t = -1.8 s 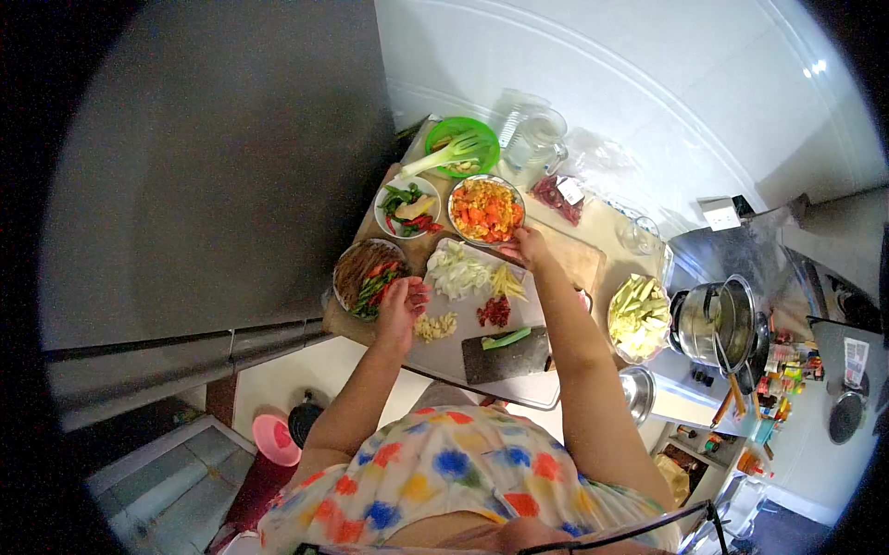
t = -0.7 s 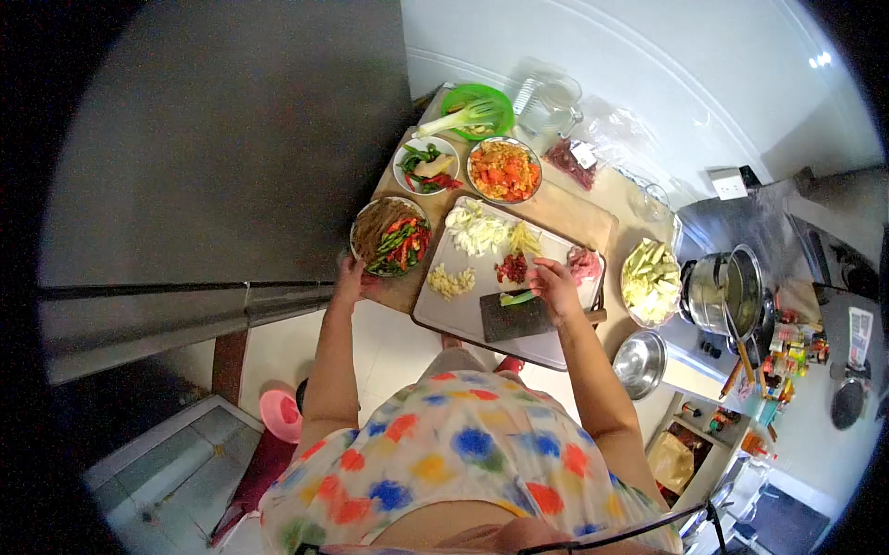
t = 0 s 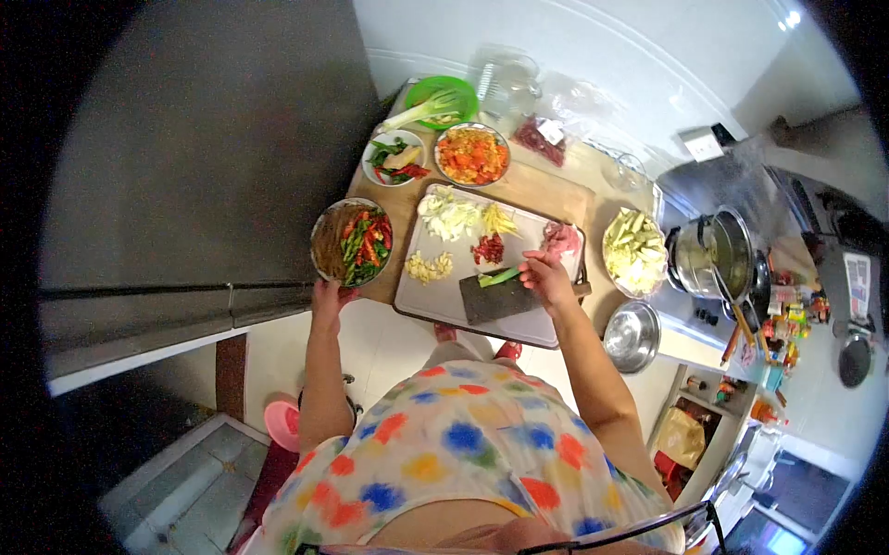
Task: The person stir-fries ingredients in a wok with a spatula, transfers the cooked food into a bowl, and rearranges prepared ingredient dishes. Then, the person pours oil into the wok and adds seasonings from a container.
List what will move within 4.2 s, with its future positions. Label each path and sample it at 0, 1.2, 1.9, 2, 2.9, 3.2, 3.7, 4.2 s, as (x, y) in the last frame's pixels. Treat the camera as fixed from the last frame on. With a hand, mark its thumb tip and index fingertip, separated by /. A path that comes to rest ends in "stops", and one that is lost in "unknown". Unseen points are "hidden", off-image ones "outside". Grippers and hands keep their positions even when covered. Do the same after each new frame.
bowl of sliced peppers and brown strips: (351, 241) (631, 305) (640, 306) (638, 305) (630, 293) (631, 305) stops
handful of sliced red and green peppers: hidden hidden (644, 316) (646, 320) (624, 332) stops
left hand: (336, 273)/(334, 267) (609, 320)/(605, 312) (619, 320)/(613, 311) (619, 319)/(613, 311) (608, 308)/(603, 300) (611, 322)/(606, 312) (616, 330)/(609, 319) (621, 326)/(614, 319)
right hand: (531, 260)/(525, 255) (640, 338)/(662, 315) (651, 334)/(660, 323) (654, 334)/(661, 326) (664, 340)/(669, 333) (646, 340)/(665, 316) (647, 339)/(659, 317) (659, 333)/(664, 323)

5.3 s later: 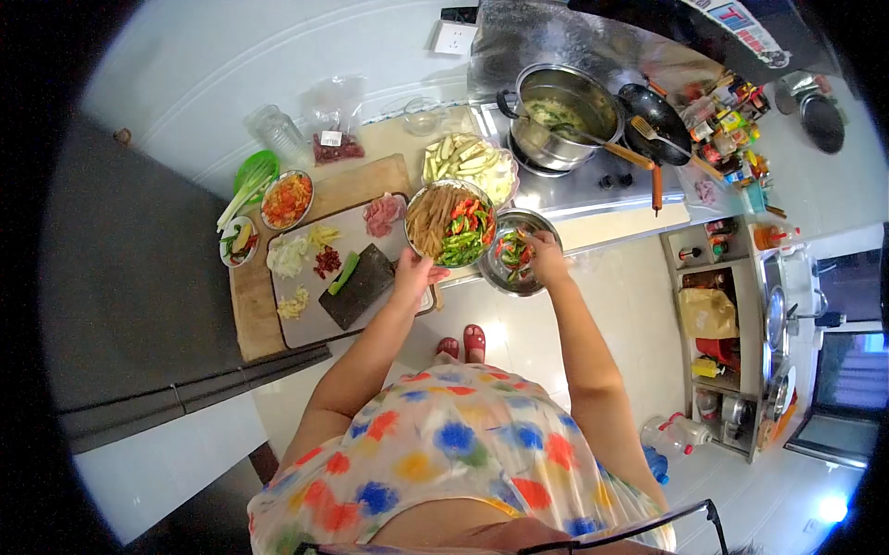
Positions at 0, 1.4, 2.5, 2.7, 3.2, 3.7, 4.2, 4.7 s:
bowl of sliced peppers and brown strips: (450, 223) (753, 264) (719, 180) stops
slotted spatula with wooden handle: (667, 142) (667, 142) (676, 160) (677, 160) (671, 151) (663, 139) stops
left hand: (432, 252)/(427, 249) (729, 223)/(718, 222) (716, 167)/(714, 171) (719, 167)/(717, 174) (718, 164)/(716, 169) (734, 198)/(733, 200) (763, 217)/(763, 217) (787, 218)/(781, 212)
right hand: (529, 252)/(529, 240) (757, 285)/(754, 284) (726, 195)/(721, 193) (725, 194)/(719, 193) (747, 204)/(737, 208) (777, 236)/(772, 234) (781, 236)/(781, 232) (792, 230)/(788, 230)

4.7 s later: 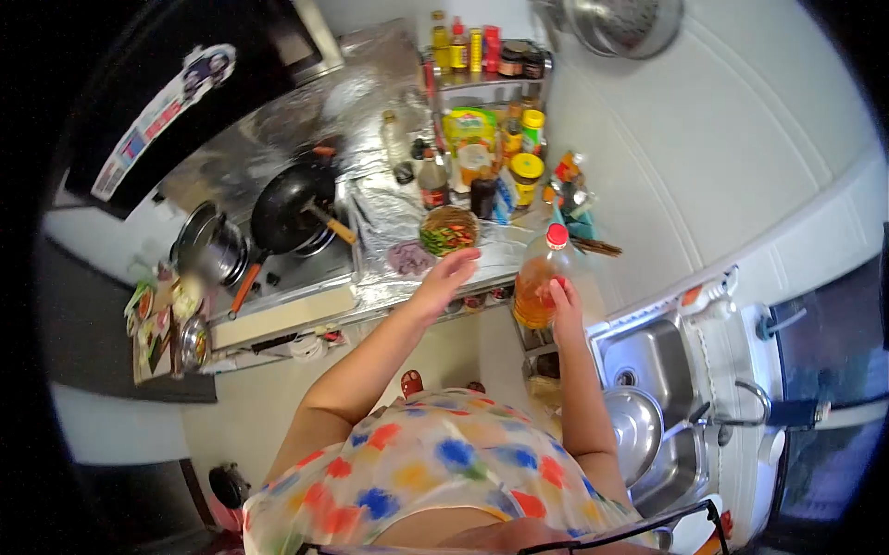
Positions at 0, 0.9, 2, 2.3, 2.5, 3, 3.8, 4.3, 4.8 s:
cooking oil bottle with red cap: (542, 282) (309, 281) (323, 249) (319, 251) (320, 251) (322, 252) (319, 252) (315, 253) (279, 228)
left hand: (473, 265)/(476, 253) (249, 249)/(236, 225) (257, 293)/(254, 290) (255, 293)/(252, 291) (253, 292)/(250, 290) (253, 285)/(252, 291) (253, 285)/(252, 290) (254, 285)/(252, 290) (235, 271)/(234, 266)
right hand: (551, 282)/(544, 284) (280, 252)/(290, 263) (288, 222)/(303, 235) (285, 224)/(296, 233) (286, 224)/(298, 235) (288, 224)/(302, 237) (287, 224)/(300, 236) (285, 226)/(295, 237) (265, 193)/(269, 211)

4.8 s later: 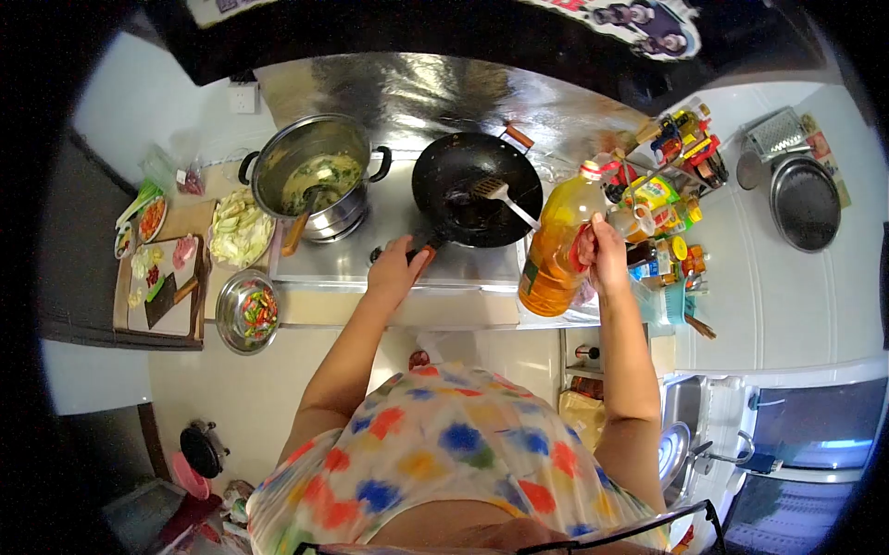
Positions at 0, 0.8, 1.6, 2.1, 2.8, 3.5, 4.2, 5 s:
cooking oil bottle with red cap: (561, 247) (651, 372) (682, 361) stops
orange seasoning container with clear lid: (633, 223) (633, 223) (633, 223) (633, 223) (633, 223) (631, 226) (665, 212) (534, 239)
left hand: (425, 254)/(409, 241) (700, 373)/(724, 361) (695, 357)/(700, 338) (662, 332)/(660, 320) (626, 278)/(630, 264) (614, 242)/(613, 233) (639, 246)/(631, 231) (514, 219)/(550, 227)
right hand: (599, 216)/(593, 238) (688, 372)/(669, 379) (716, 376)/(706, 368) (707, 368)/(699, 361) (674, 265)/(683, 257) (638, 220)/(645, 203) (677, 216)/(689, 196) (636, 231)/(638, 219)

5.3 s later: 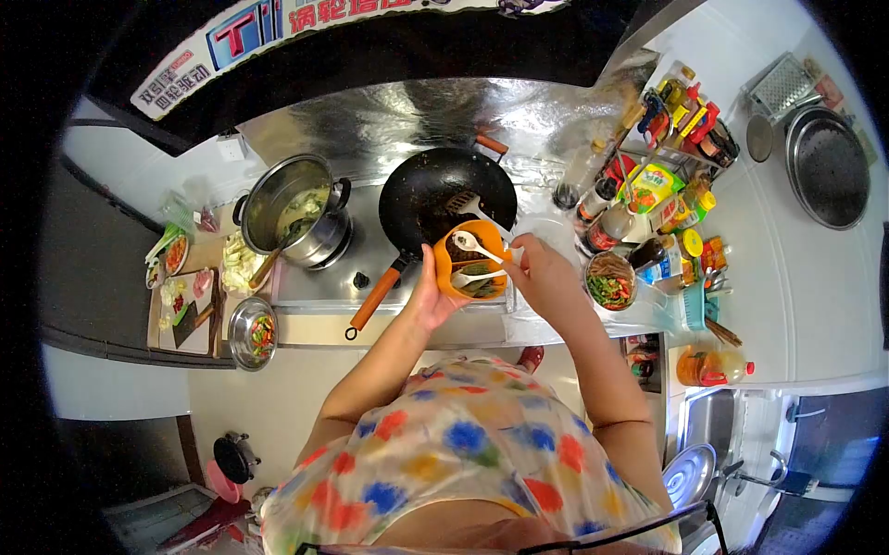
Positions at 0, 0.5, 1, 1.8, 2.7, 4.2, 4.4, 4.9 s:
orange seasoning container with clear lid: (472, 261) (481, 268) (495, 268) (497, 269) (496, 264) (465, 267) (483, 273) (488, 280)
small white plastic spoon: (476, 247) (482, 251) (490, 247) (505, 242) (504, 238) (473, 239) (483, 254) (494, 268)
left hand: (422, 244)/(473, 244) (435, 248)/(481, 250) (453, 243)/(501, 248) (456, 241)/(501, 247) (455, 233)/(499, 239) (416, 250)/(468, 251) (437, 251)/(490, 256) (444, 273)/(498, 267)
right hand: (512, 265)/(521, 250) (506, 269)/(511, 258) (497, 260)/(500, 249) (521, 240)/(515, 239) (515, 230)/(509, 232) (499, 230)/(489, 231) (502, 254)/(497, 248) (564, 316)/(565, 314)

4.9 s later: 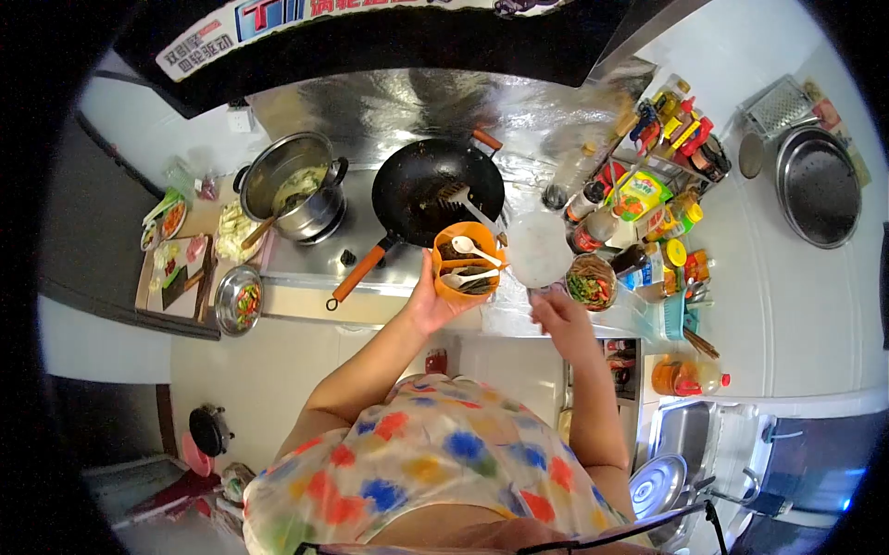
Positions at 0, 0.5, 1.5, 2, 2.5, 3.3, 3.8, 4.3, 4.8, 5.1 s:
orange seasoning container with clear lid: (467, 261) (475, 284) (458, 294) (455, 296) (455, 299) (449, 295) (470, 303) (458, 298) (409, 267) (377, 258)
small white plastic spoon: (472, 248) (475, 269) (468, 283) (465, 284) (464, 287) (446, 277) (445, 281) (445, 286) (402, 256) (370, 248)
left hand: (424, 248)/(477, 248) (435, 270)/(462, 275) (375, 266)/(381, 250) (373, 266)/(381, 252) (373, 264)/(380, 251) (423, 271)/(443, 262) (456, 290)/(464, 276) (435, 276)/(450, 272) (378, 251)/(395, 247) (345, 245)/(364, 240)
right hand: (535, 298)/(536, 298) (516, 273)/(493, 263) (498, 302)/(484, 286) (496, 305)/(482, 287) (495, 306)/(481, 289) (508, 283)/(504, 278) (454, 315)/(464, 308) (471, 278)/(471, 272) (545, 235)/(547, 227) (470, 212)/(475, 202)

